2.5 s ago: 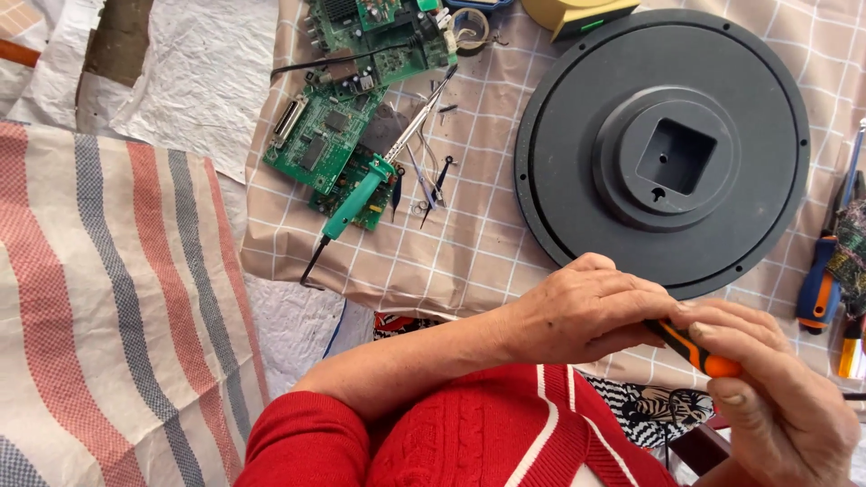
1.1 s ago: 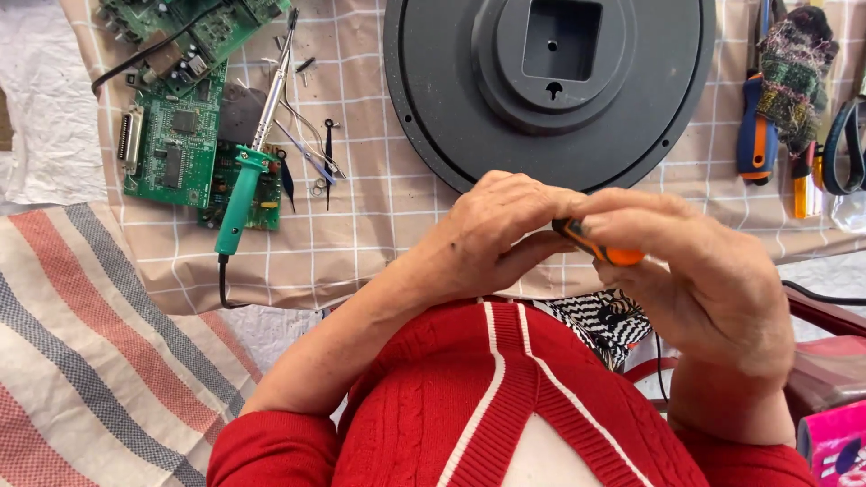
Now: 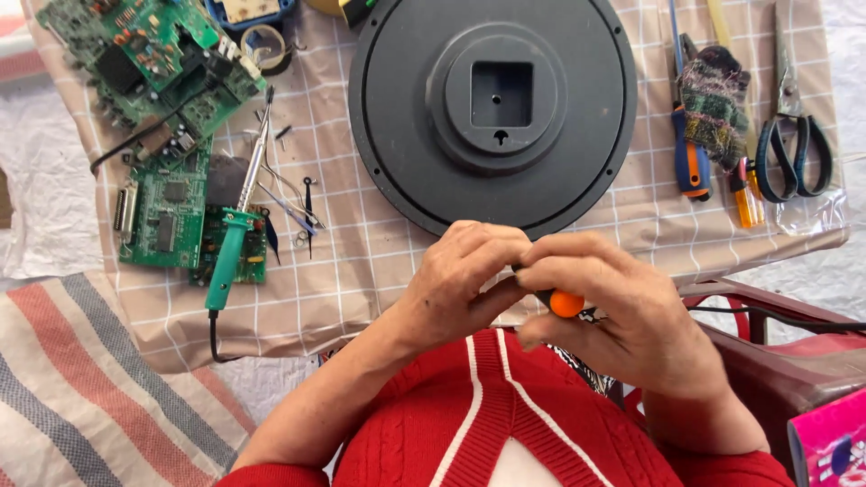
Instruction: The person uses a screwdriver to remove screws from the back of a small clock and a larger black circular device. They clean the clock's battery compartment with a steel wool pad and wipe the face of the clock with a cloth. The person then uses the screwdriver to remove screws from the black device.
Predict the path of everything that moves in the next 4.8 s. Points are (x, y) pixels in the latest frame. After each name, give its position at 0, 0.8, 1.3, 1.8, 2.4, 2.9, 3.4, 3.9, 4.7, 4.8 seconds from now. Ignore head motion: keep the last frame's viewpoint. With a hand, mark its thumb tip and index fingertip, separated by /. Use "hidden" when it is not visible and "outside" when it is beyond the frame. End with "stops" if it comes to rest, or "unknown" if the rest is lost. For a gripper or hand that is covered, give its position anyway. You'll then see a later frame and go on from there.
orange and black screwdriver: (548, 294) (551, 283) (535, 280) (536, 262) (533, 265) (539, 266) (533, 252) (544, 259) stops
left hand: (529, 275)/(531, 257) (534, 280)/(536, 249) (533, 283)/(544, 243) (539, 268)/(534, 246) (541, 278)/(543, 230) (542, 273)/(535, 239) (541, 268)/(553, 232) (538, 260)/(532, 243) (544, 274)/(541, 248) (535, 266)/(545, 248)
right hand: (527, 338)/(527, 280) (547, 323)/(538, 260) (544, 319)/(545, 274) (521, 317)/(561, 250) (532, 310)/(541, 261) (531, 310)/(537, 257) (568, 281)/(551, 256) (526, 302)/(562, 241) (535, 310)/(546, 246) (563, 299)/(553, 254)

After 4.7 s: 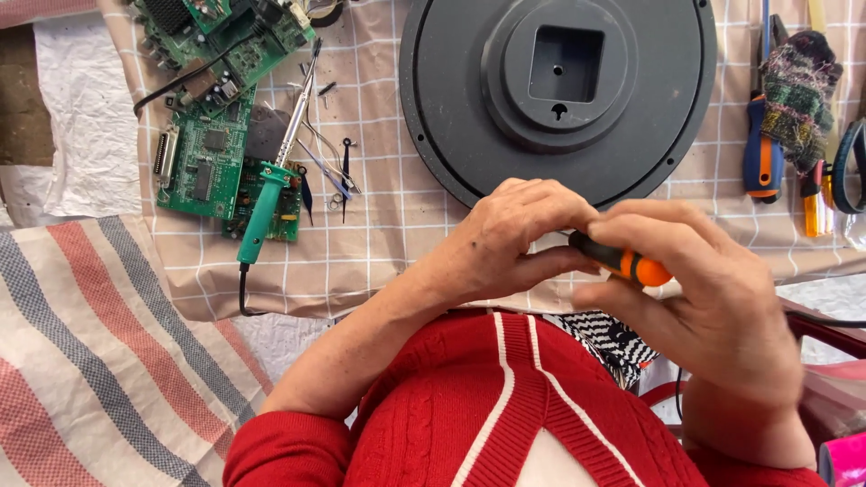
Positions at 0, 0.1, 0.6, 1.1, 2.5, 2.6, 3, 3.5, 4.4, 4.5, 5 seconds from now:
orange and black screwdriver: (602, 253) (598, 249) (673, 247) (526, 154) (412, 98) (407, 107) (432, 101) (437, 97) (437, 129) (440, 143) (440, 135)
left hand: (595, 262)/(596, 233) (585, 252)/(599, 234) (488, 210)/(472, 163) (470, 217)/(447, 182) (451, 217)/(444, 189) (454, 217)/(447, 189) (453, 216)/(449, 190) (448, 214)/(444, 191) (459, 219)/(446, 187) stops
right hand: (582, 298)/(604, 231) (615, 289)/(613, 240) (674, 249)/(718, 214) (541, 164)/(573, 125) (432, 101)/(421, 46) (452, 106)/(429, 61) (439, 124)/(450, 81) (440, 123)/(425, 78) (455, 147)/(405, 113) (453, 160)/(418, 134) (469, 145)/(405, 134)

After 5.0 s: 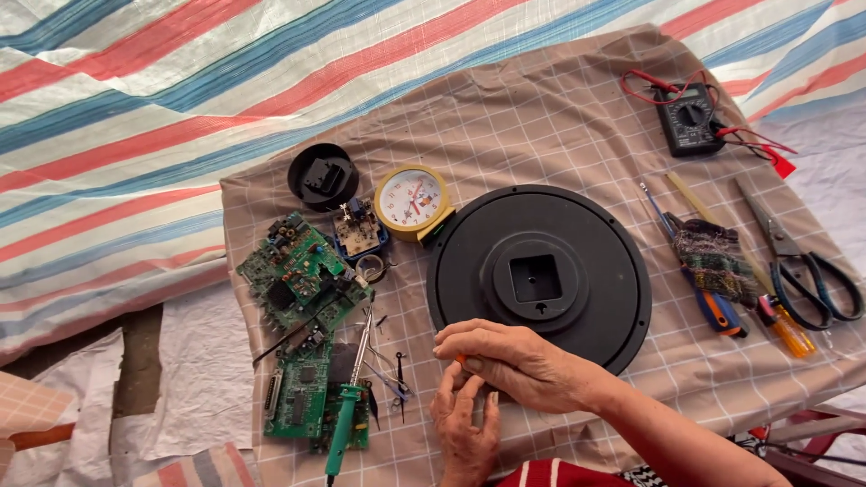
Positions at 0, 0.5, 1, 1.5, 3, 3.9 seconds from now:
orange and black screwdriver: (459, 357) (451, 363) (439, 362) (431, 380) (449, 338) (436, 364)
right hand: (475, 361)/(440, 359) (457, 373)/(429, 367) (441, 378)/(415, 363) (436, 398)/(408, 376) (458, 344)/(432, 332) (434, 386)/(421, 360)

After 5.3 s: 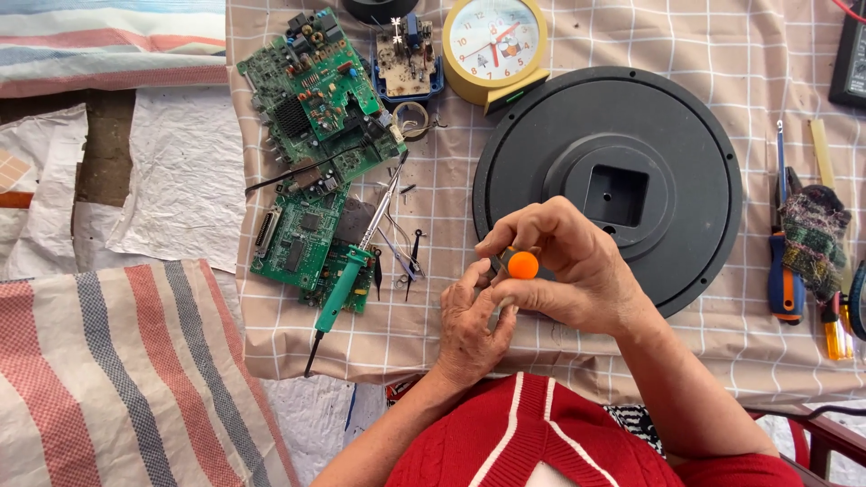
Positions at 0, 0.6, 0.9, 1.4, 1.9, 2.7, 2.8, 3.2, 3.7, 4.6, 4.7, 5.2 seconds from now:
orange and black screwdriver: (516, 264) (511, 268) (497, 276) (508, 236) (592, 64) (553, 49) (550, 46) (544, 52) (542, 36) (556, 40) (559, 33) (552, 33)
left hand: (508, 308)/(508, 286) (521, 315)/(514, 281) (619, 254)/(626, 211) (620, 216)/(614, 211) (617, 209)/(613, 201) stops
right hand: (500, 288)/(526, 254) (506, 297)/(500, 257) (495, 306)/(475, 264) (501, 261)/(497, 224) (631, 54)/(644, 22) (575, 38)/(585, 11) (570, 39)/(577, 7) (531, 67)/(551, 33) (566, 29)/outside (553, 34)/(589, 4) (563, 26)/outside (565, 24)/(587, 2)

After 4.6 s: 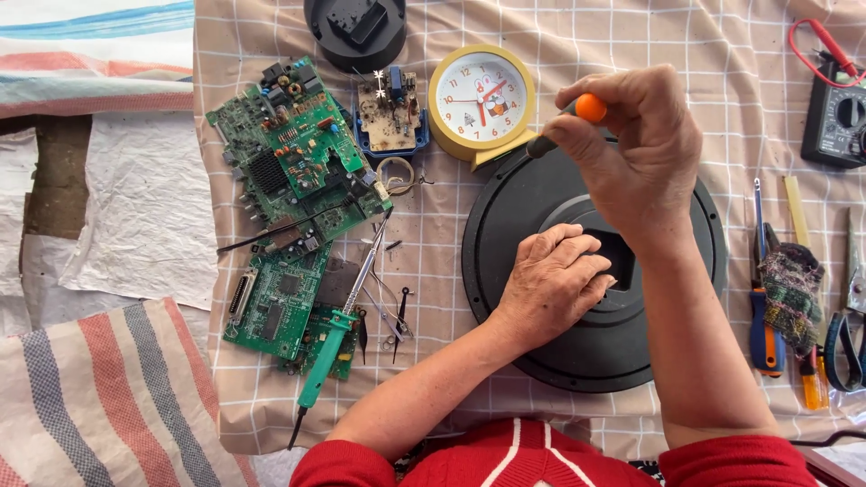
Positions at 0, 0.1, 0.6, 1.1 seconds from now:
right hand: (552, 127)/(590, 100) (563, 122)/(589, 80) (566, 123)/(589, 102) (572, 117)/(578, 96)

